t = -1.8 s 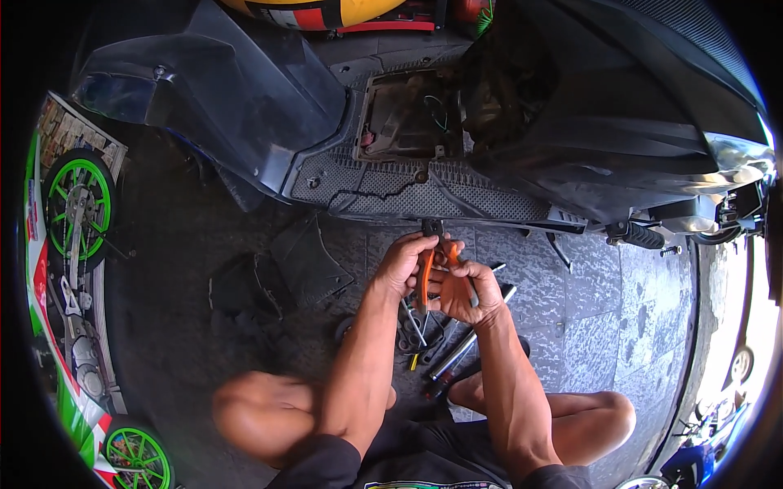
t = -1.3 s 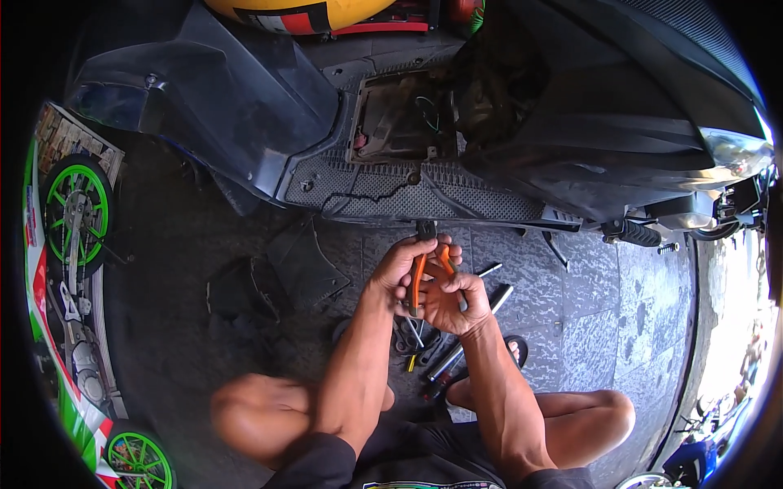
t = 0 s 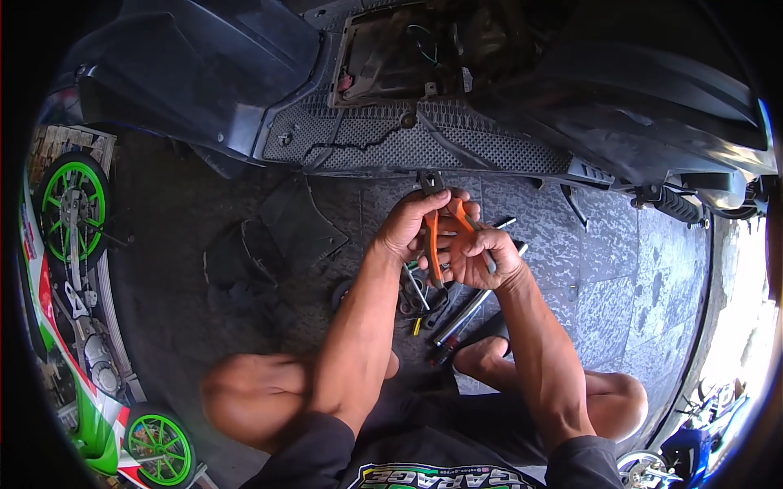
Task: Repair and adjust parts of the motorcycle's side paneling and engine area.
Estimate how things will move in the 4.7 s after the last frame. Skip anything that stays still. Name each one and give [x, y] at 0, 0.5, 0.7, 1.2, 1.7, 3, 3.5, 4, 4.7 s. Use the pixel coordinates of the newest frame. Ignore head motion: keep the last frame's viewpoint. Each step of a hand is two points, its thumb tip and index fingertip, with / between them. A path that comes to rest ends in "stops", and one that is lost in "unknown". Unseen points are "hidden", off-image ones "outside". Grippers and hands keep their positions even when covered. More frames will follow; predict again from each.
orange-handled pliers: [443, 218] [440, 216] [439, 217] [439, 218] [440, 219] [442, 254] [439, 255] [438, 257] [413, 314]
left hand: [443, 188]/[460, 197] [450, 192]/[459, 204] [450, 194]/[459, 205] [448, 196]/[456, 208] [447, 196]/[457, 210] [446, 235]/[455, 243] [450, 235]/[454, 244] [449, 235]/[453, 247] [420, 299]/[420, 302]
right hand: [475, 246]/[424, 223] [466, 250]/[421, 222] [461, 249]/[420, 225] [455, 252]/[425, 220] [460, 249]/[419, 223] [456, 276]/[422, 265] [452, 272]/[421, 262] [446, 271]/[419, 258] [412, 345]/[413, 342]

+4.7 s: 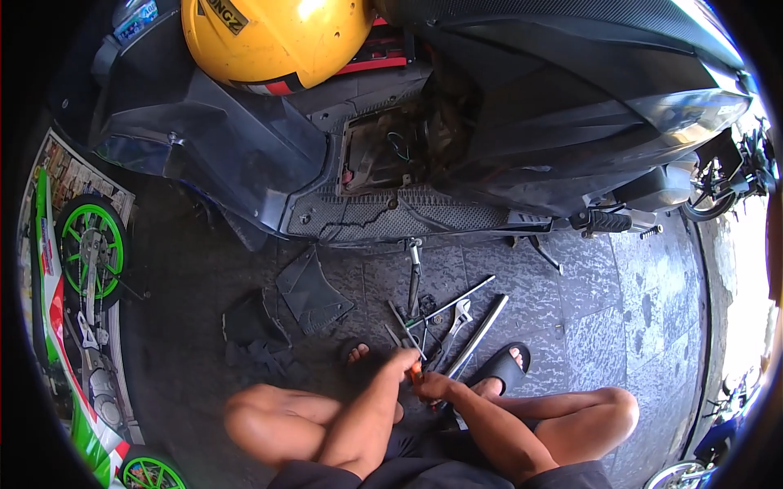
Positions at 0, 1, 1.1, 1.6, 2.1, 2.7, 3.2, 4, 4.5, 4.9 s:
left hand: [419, 355]/[419, 358] [416, 299]/[409, 305] [416, 299]/[410, 304] [404, 296]/[400, 296] [390, 244]/[385, 228] [395, 236]/[389, 230] [391, 237]/[385, 231] [448, 188]/[428, 158] [440, 188]/[431, 160] [439, 187]/[431, 161]
right hand: [414, 395]/[416, 394] [441, 331]/[437, 337] [451, 321]/[447, 325] [486, 277]/[483, 272] [447, 262]/[442, 253] [494, 236]/[512, 221] [498, 234]/[511, 216] [507, 218]/[502, 213] [493, 210]/[490, 210] [500, 209]/[493, 207]

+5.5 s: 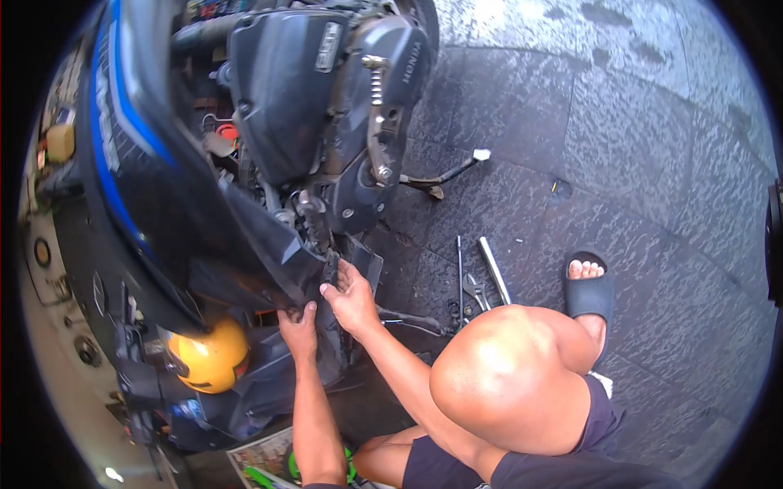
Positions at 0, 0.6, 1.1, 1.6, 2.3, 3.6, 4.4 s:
black scooter side fairing with blue stripe: [214, 244] [145, 250] [155, 286] [168, 267] [216, 177] [231, 201] [237, 195]
left hand: [311, 303]/[291, 295] [302, 328]/[296, 325] [303, 341]/[294, 330] [311, 326]/[304, 323] [326, 271]/[251, 278] [320, 285]/[249, 293] [327, 271]/[249, 294]
right hand: [326, 281]/[338, 259] [317, 299]/[322, 282] [317, 308]/[317, 284] [324, 293]/[319, 281] [325, 297]/[320, 287] [322, 289]/[331, 294] [352, 287]/[351, 280]

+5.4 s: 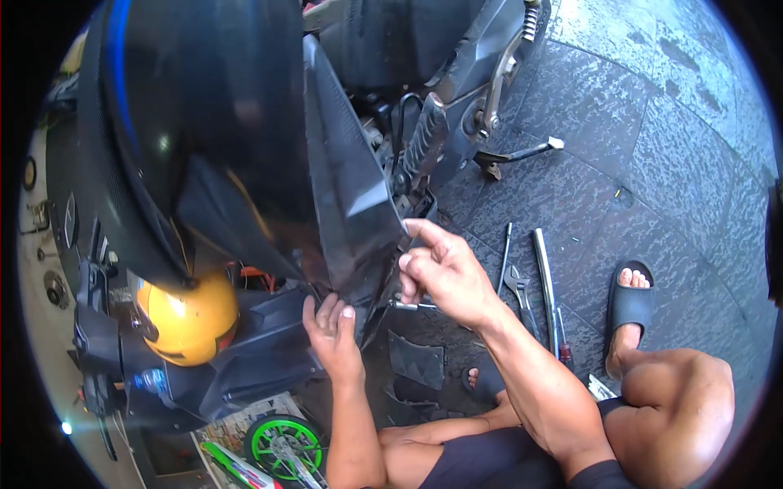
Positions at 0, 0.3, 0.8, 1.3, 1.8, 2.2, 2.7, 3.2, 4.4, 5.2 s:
red-handled screwdriver: [564, 348] [564, 348] [564, 348] [573, 327] [430, 330] [405, 325] [401, 320] [394, 319] [388, 318] [383, 320]
black scooter side fairing with blue stripe: [269, 171] [299, 171] [331, 179] [313, 149] [259, 147] [172, 204] [146, 227] [155, 219] [156, 210] [121, 299]
left hand: [344, 307]/[314, 294] [332, 287]/[378, 270] [325, 272]/[386, 239] [331, 266]/[378, 241] [314, 286]/[366, 270] [313, 302]/[347, 288] [315, 310]/[358, 297] [315, 311]/[356, 294] [312, 299]/[357, 283] [360, 371]/[383, 363]
right hand: [407, 262]/[396, 233] [418, 255]/[405, 223] [526, 282]/[531, 275] [556, 347]/[582, 335] [435, 355]/[436, 327] [418, 342]/[416, 322] [413, 335]/[407, 317] [406, 338]/[402, 321] [392, 323]/[391, 320] [372, 324]/[394, 314]

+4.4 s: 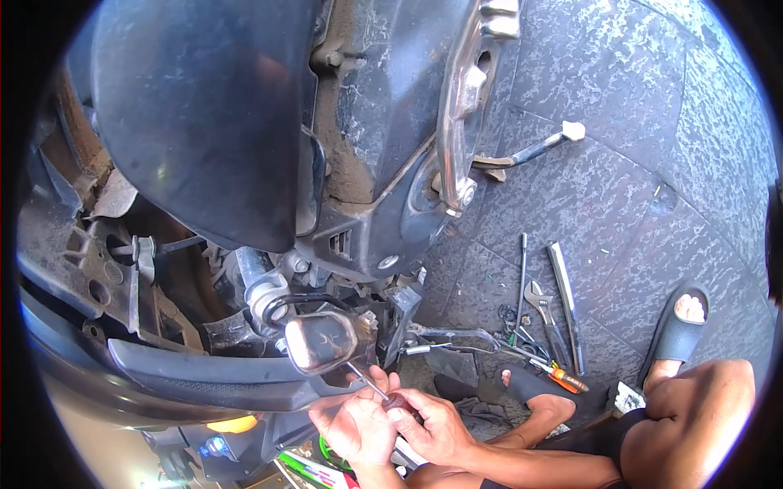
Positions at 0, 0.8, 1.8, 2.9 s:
red-handled screwdriver: [389, 400] [383, 407] [380, 415] [380, 408]
black scooter side fairing with blue stripe: [153, 389] [166, 420] [161, 432] [161, 434]
left hand: [311, 404]/[352, 372] [384, 417]/[407, 399] [385, 427]/[406, 408] [379, 427]/[394, 408]
right hand: [391, 413]/[393, 399] [371, 419]/[392, 401] [374, 426]/[381, 413] [381, 417]/[382, 400]

